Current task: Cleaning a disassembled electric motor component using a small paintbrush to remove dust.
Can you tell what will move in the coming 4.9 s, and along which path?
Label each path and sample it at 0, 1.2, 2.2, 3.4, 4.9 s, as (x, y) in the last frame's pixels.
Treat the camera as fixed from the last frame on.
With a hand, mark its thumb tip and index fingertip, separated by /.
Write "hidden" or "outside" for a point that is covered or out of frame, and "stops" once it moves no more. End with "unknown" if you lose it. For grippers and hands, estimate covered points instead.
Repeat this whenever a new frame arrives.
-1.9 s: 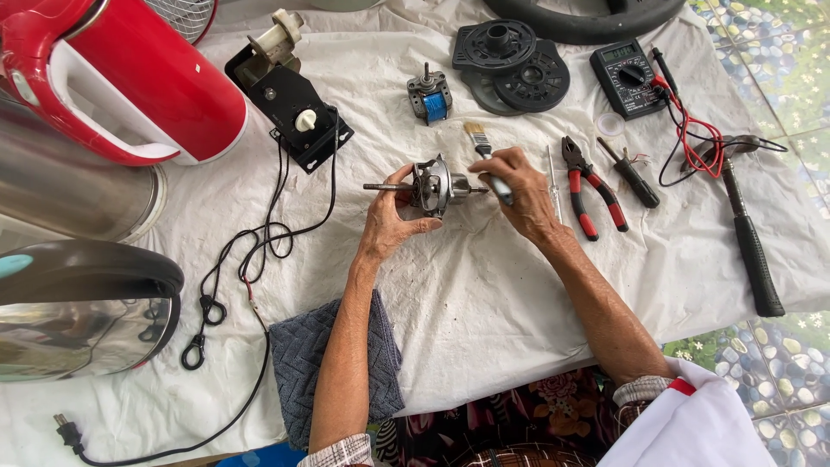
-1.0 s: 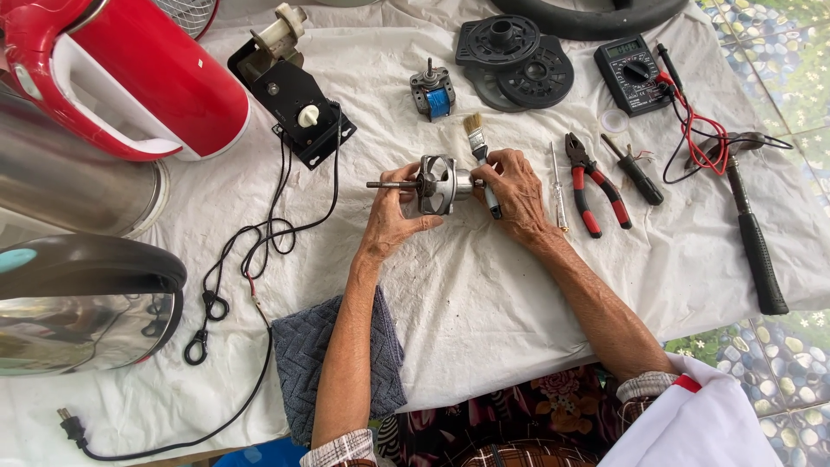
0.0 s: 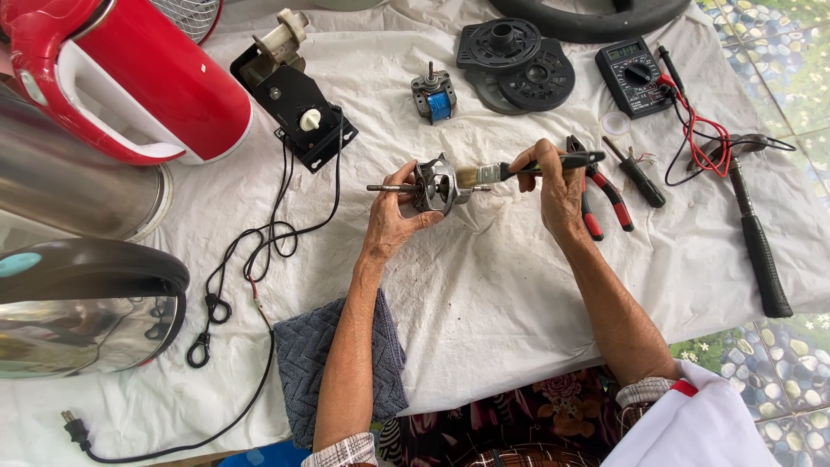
small paintbrush with dark handle: (525, 167) (506, 182) (498, 154) (493, 163) (500, 166)
right hand: (543, 141)/(510, 161) (506, 154)/(486, 180) (492, 171)/(485, 158) (494, 184)/(480, 175) unknown

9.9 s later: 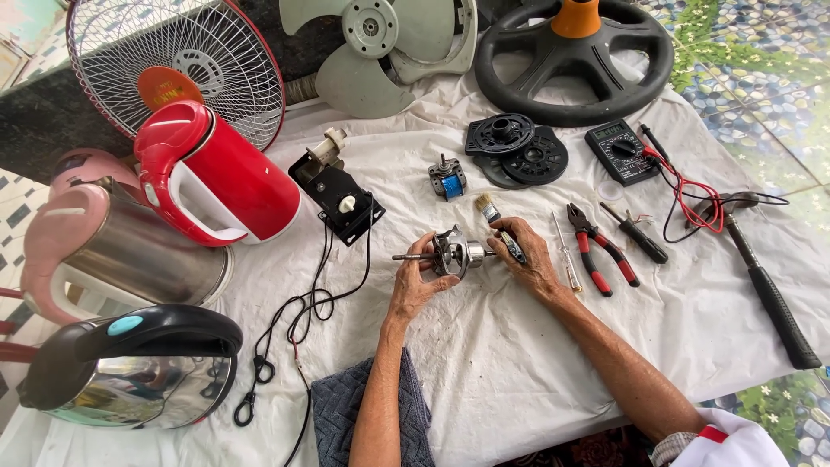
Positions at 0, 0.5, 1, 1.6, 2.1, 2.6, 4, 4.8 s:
small paintbrush with dark handle: (501, 228) (497, 229) (497, 231) (497, 235) (493, 235) (495, 232) (486, 248) (500, 227)
left hand: (461, 284)/(434, 237) (460, 283)/(433, 235) (458, 281)/(433, 236) (458, 281)/(433, 237) (461, 282)/(431, 237) (461, 284)/(435, 232) (449, 267)/(434, 235) (447, 265)/(437, 242)
right hand: (488, 240)/(494, 225) (488, 240)/(497, 217) (484, 244)/(479, 236) (485, 258)/(485, 250) (491, 246)/(484, 244) (485, 255)/(486, 248) (476, 249)/(474, 242) (490, 222)/(488, 224)

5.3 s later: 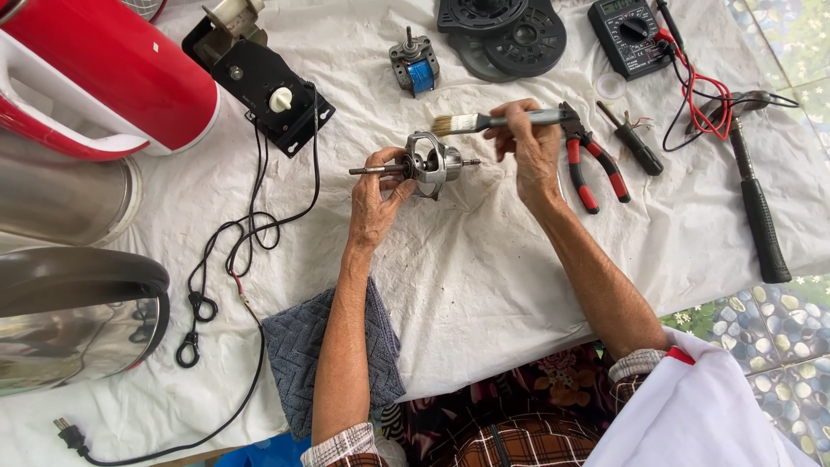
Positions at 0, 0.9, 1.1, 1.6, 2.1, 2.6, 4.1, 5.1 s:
small paintbrush with dark handle: (497, 121) (520, 130) (512, 131) (504, 109) (475, 133) stops
left hand: (417, 176)/(405, 152) (416, 178)/(403, 154) (415, 176)/(402, 152) (413, 177)/(402, 153) (417, 178)/(393, 147) (411, 176)/(392, 164) (424, 188)/(391, 148) (425, 186)/(395, 154)
right hand: (513, 101)/(495, 112) (519, 104)/(509, 127) (511, 108)/(503, 127) (492, 114)/(488, 103) (462, 159)/(459, 149) (462, 167)/(464, 157) (457, 169)/(462, 158) (456, 170)/(461, 160)

